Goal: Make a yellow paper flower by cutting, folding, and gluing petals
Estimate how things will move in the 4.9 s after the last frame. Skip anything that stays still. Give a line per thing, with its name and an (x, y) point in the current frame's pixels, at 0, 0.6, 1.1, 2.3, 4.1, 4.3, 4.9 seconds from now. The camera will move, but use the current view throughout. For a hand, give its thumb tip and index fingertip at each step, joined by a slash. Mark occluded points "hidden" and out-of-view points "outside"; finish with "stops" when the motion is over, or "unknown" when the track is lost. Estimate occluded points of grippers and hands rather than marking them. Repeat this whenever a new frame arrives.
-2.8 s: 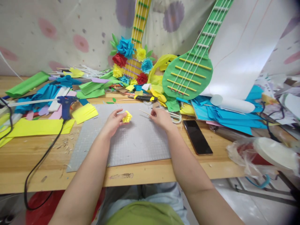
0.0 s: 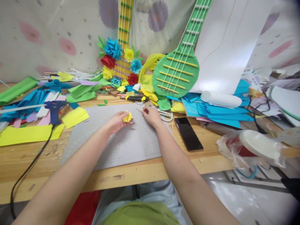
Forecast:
folded yellow paper stack: (75, 117) (75, 117) (72, 117) hidden hidden (75, 119) (103, 120)
yellow paper square: hidden hidden hidden hidden (122, 122) (123, 121) (123, 136)
left hand: (130, 112)/(130, 114) (122, 113)/(122, 110) (90, 116)/(89, 116) unknown
right hand: (143, 112)/(143, 113) (142, 112)/(142, 112) (141, 114)/(142, 114) (128, 109)/(129, 108) (131, 117)/(134, 117) (132, 117)/(135, 117) (130, 124)/(133, 122)

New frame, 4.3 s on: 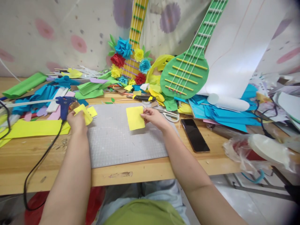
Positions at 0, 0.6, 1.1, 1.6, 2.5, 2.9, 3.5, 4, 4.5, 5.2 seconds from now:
folded yellow paper stack: (83, 114) (112, 117) (129, 120) (130, 120) (129, 118) (129, 118) (129, 116) (130, 117) (132, 118) (133, 118)
yellow paper square: (135, 118) (136, 133) stops
left hand: (84, 111)/(81, 108) (118, 113)/(114, 113) (127, 115)/(129, 115) (131, 118)/(129, 113) (131, 116)/(128, 116) (135, 118)/(131, 113) (130, 117)/(126, 114) (129, 120)/(127, 116) (130, 118)/(126, 114) (129, 117)/(127, 115)
right hand: (141, 115)/(143, 115) (138, 122)/(140, 120) (132, 116)/(135, 119) (135, 115)/(136, 114) (132, 115)/(137, 118) (132, 115)/(135, 119) (141, 111)/(143, 112) (130, 119)/(137, 106) (134, 116)/(139, 111) (137, 116)/(142, 111)

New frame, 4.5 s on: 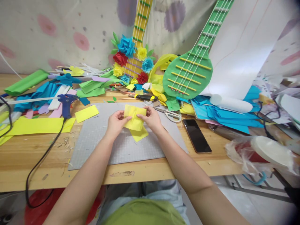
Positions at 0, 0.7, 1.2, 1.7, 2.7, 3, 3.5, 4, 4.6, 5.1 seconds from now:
folded yellow paper stack: (135, 117) (135, 117) (136, 117) (135, 118) (134, 118) (132, 117) (130, 115) (129, 115) (129, 115) (132, 117)
left hand: (133, 118)/(128, 113) (131, 117)/(129, 114) (131, 116)/(129, 112) (133, 116)/(131, 115) (130, 117)/(127, 114) (129, 115)/(126, 113) (127, 115)/(124, 113) (126, 114)/(123, 112) (127, 115)/(125, 113) (128, 116)/(129, 112)
right hand: (137, 115)/(142, 110) (139, 115)/(144, 111) (139, 114)/(140, 112) (138, 114)/(139, 113) (140, 111)/(144, 111) (137, 115)/(139, 113) (138, 113)/(139, 115) (137, 117)/(140, 117) (140, 116)/(141, 117) (138, 113)/(135, 117)

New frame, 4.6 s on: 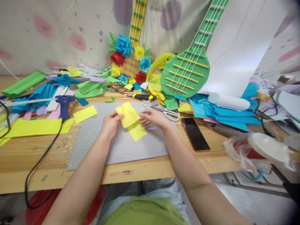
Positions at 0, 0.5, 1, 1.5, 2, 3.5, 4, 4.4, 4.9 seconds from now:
folded yellow paper stack: (127, 115) (130, 117) (133, 118) (135, 118) (132, 120) (127, 114) (126, 114) (126, 114) (126, 117)
left hand: (125, 115)/(123, 112) (126, 116)/(127, 112) (130, 118)/(127, 115) (130, 118)/(128, 115) (128, 119)/(126, 115) (127, 117)/(123, 114) (127, 118)/(124, 115) (123, 116)/(122, 115) (123, 116)/(122, 114)
right hand: (138, 115)/(139, 117) (136, 112)/(133, 117) (138, 113)/(140, 114) (140, 108)/(142, 111) (140, 109)/(140, 112) (130, 122)/(128, 116) (128, 125)/(125, 115) (128, 125)/(125, 114) (130, 121)/(131, 111)

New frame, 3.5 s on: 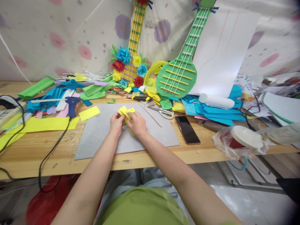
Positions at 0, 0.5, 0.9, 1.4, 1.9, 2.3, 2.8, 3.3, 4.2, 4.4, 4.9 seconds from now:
left hand: (127, 115)/(123, 112) (127, 115)/(124, 113) (123, 113)/(122, 113) (123, 113)/(122, 112) (126, 114)/(126, 117) stops
right hand: (129, 120)/(127, 114) (127, 121)/(125, 113) (127, 122)/(125, 112) (129, 118)/(130, 110) (133, 117)/(133, 111) stops

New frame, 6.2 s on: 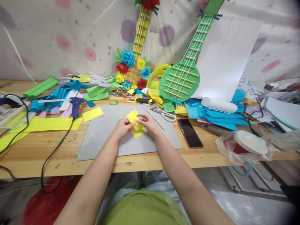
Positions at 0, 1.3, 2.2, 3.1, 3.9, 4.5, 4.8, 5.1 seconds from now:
folded yellow paper stack: (133, 117) (135, 119) (132, 117) (124, 118) (122, 118) (127, 120) (131, 120) (133, 120)
yellow paper square: (138, 131) (138, 131) (138, 131) (138, 130) (137, 126) (133, 120) stops
left hand: (136, 124)/(133, 126) (138, 127)/(134, 128) (134, 120)/(132, 118) (123, 114)/(127, 115) (123, 116)/(125, 115) (128, 114)/(133, 114) (129, 114)/(134, 115) (133, 119)/(133, 118)
right hand: (137, 121)/(138, 117) (137, 115)/(139, 115) (135, 119)/(138, 120) (133, 123)/(136, 120) (141, 126)/(137, 117) (136, 120)/(136, 113) stops

